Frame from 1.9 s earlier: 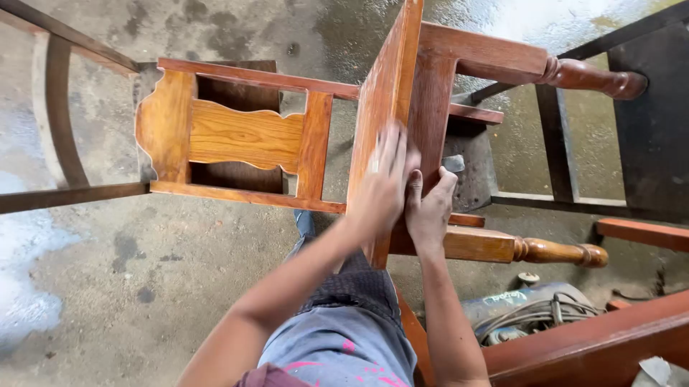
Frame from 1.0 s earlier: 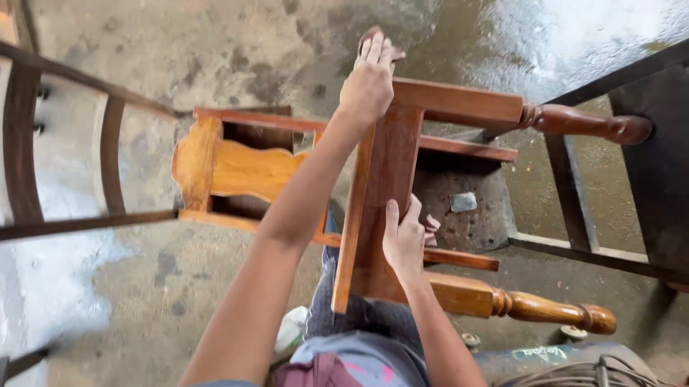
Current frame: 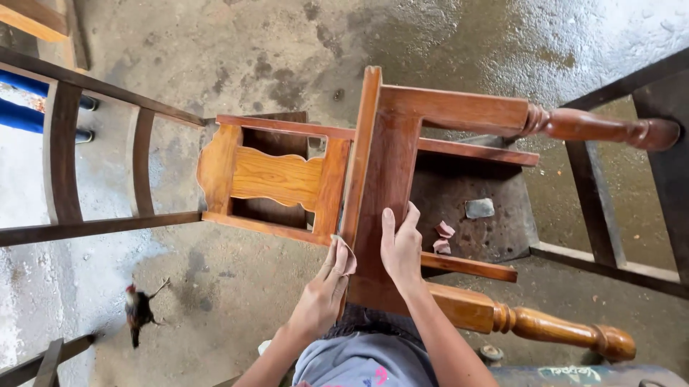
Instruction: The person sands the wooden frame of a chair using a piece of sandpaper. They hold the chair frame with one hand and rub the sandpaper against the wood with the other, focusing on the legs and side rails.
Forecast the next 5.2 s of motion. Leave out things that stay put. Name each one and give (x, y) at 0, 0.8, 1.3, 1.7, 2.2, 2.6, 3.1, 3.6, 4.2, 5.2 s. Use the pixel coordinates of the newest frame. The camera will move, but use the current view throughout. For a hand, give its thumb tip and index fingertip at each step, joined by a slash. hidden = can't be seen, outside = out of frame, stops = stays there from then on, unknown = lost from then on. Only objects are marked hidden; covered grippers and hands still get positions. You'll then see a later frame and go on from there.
small worn pink sandpaper piece: (344, 256) (355, 193) (364, 160) (375, 64) (375, 111) (363, 172) (375, 70) (372, 94) (364, 185) (378, 59)
left hand: (343, 277)/(347, 244) (357, 212)/(363, 180) (364, 185)/(371, 147) (382, 82)/(379, 56) (379, 128)/(375, 100) (371, 89)/(371, 60) (380, 91)/(377, 61) (378, 110)/(381, 84) (357, 203)/(371, 177) (381, 67)/(385, 51)

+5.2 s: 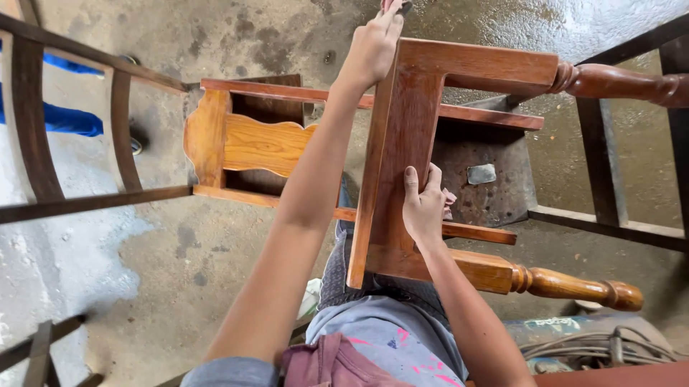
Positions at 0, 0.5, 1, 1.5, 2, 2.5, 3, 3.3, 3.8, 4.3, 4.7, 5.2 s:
small worn pink sandpaper piece: (395, 6) (356, 283) (382, 137) (340, 279) (350, 273) (353, 281) (358, 280) (369, 182) (371, 164) (367, 255) (381, 180) (365, 244)
left hand: (400, 15)/outside (360, 311)/(365, 281) (390, 161)/(390, 133) (333, 295)/(332, 271) (356, 284)/(323, 260) (373, 277)/(369, 291) (376, 279)/(364, 288) (380, 192)/(368, 206) (379, 170)/(366, 186) (377, 259)/(359, 282) (390, 202)/(355, 161) (380, 249)/(371, 240)

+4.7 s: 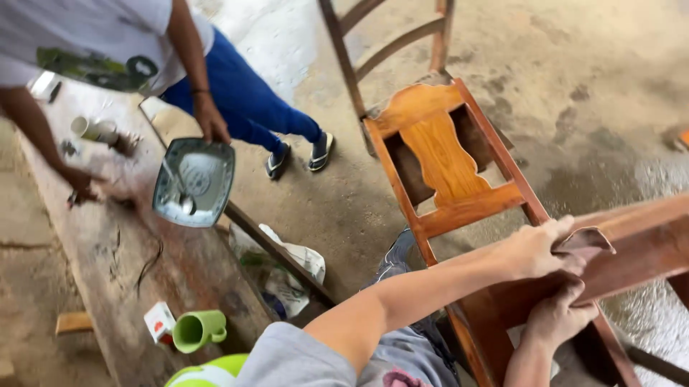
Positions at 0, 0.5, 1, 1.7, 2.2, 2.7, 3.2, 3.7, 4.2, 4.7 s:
small worn pink sandpaper piece: (582, 247) (492, 266) (580, 246) (635, 226) (512, 256) (513, 227) hidden hidden hidden hidden
left hand: (576, 265)/(572, 217) (502, 280)/(495, 269) (573, 259)/(565, 252) (615, 238)/(602, 237) (512, 268)/(521, 246) (486, 206)/(482, 192) (400, 209)/(401, 228) (402, 188)/(400, 189) (399, 141)/(396, 146) (383, 139)/(380, 145)
right hand: (581, 283)/(584, 289) (580, 272)/(586, 285) (592, 274)/(587, 283) (594, 278)/(588, 286) (596, 268)/(593, 277) (586, 276)/(601, 288) (594, 280)/(592, 286) (599, 291)/(581, 298) (607, 304)/(572, 315) (606, 284)/(566, 295)

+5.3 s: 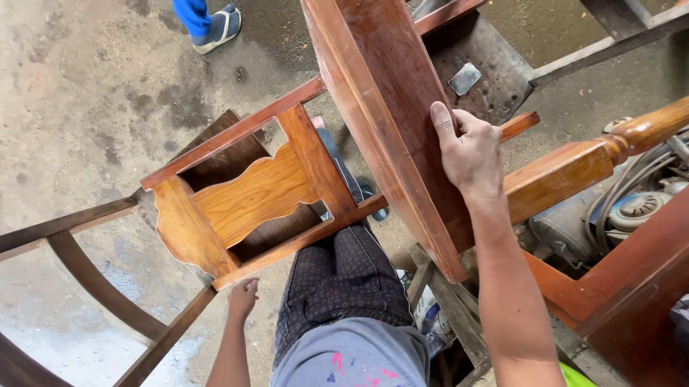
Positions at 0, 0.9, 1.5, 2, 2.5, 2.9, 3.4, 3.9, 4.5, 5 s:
left hand: (259, 276)/(261, 274) (485, 197)/(491, 173) (486, 192)/(497, 168) (480, 192)/(497, 172) (462, 205)/(479, 185) (463, 206)/(477, 184) (470, 199)/(482, 180) (468, 201)/(478, 184) (478, 196)/(491, 176) (480, 192)/(497, 172)
right hand: (437, 106)/(438, 123) (559, 276)/(548, 275) (473, 272)/(465, 278) (459, 260)/(451, 272) (412, 262)/(413, 265) (405, 257)/(407, 258) (406, 271)/(406, 270) (409, 273)/(409, 273) (422, 288)/(420, 287) (418, 284)/(416, 285)

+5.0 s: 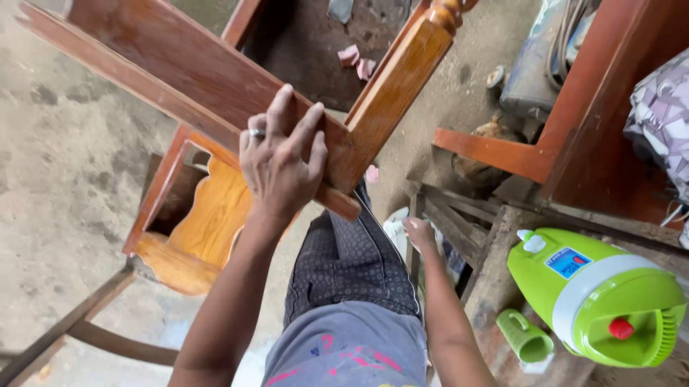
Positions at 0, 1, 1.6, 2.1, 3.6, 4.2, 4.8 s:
folded grey and pink sandpaper piece: (340, 9) (340, 9) (346, 12) (444, 67) (328, 148) (324, 160) (364, 164)
left hand: (320, 133)/(320, 108) (304, 91)/(315, 92) (299, 100)/(299, 84) (226, 64)/(181, 54) unknown
right hand: (400, 219)/(402, 220) (341, 31)/(338, 21) (345, 4)/outside (436, 59)/(440, 61) (308, 159)/(312, 152) (305, 175)/(307, 172) (343, 166)/(343, 164)

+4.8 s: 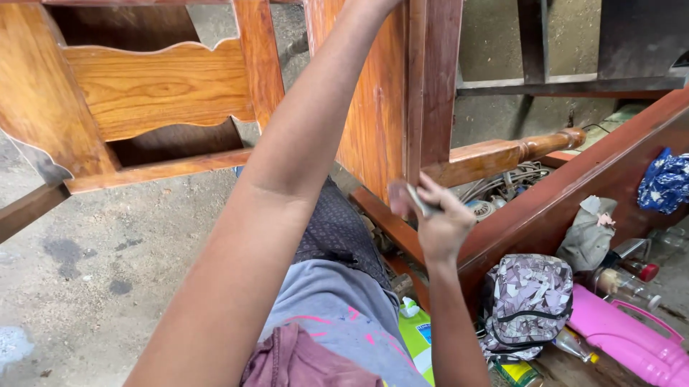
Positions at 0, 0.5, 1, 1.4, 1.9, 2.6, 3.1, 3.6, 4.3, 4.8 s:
folded grey and pink sandpaper piece: (409, 200) (411, 167) (410, 102) (408, 43) (410, 41) (427, 48) (458, 131) (453, 132) (456, 134) (448, 138)
right hand: (404, 190)/(416, 191) (418, 150)/(417, 159) unknown

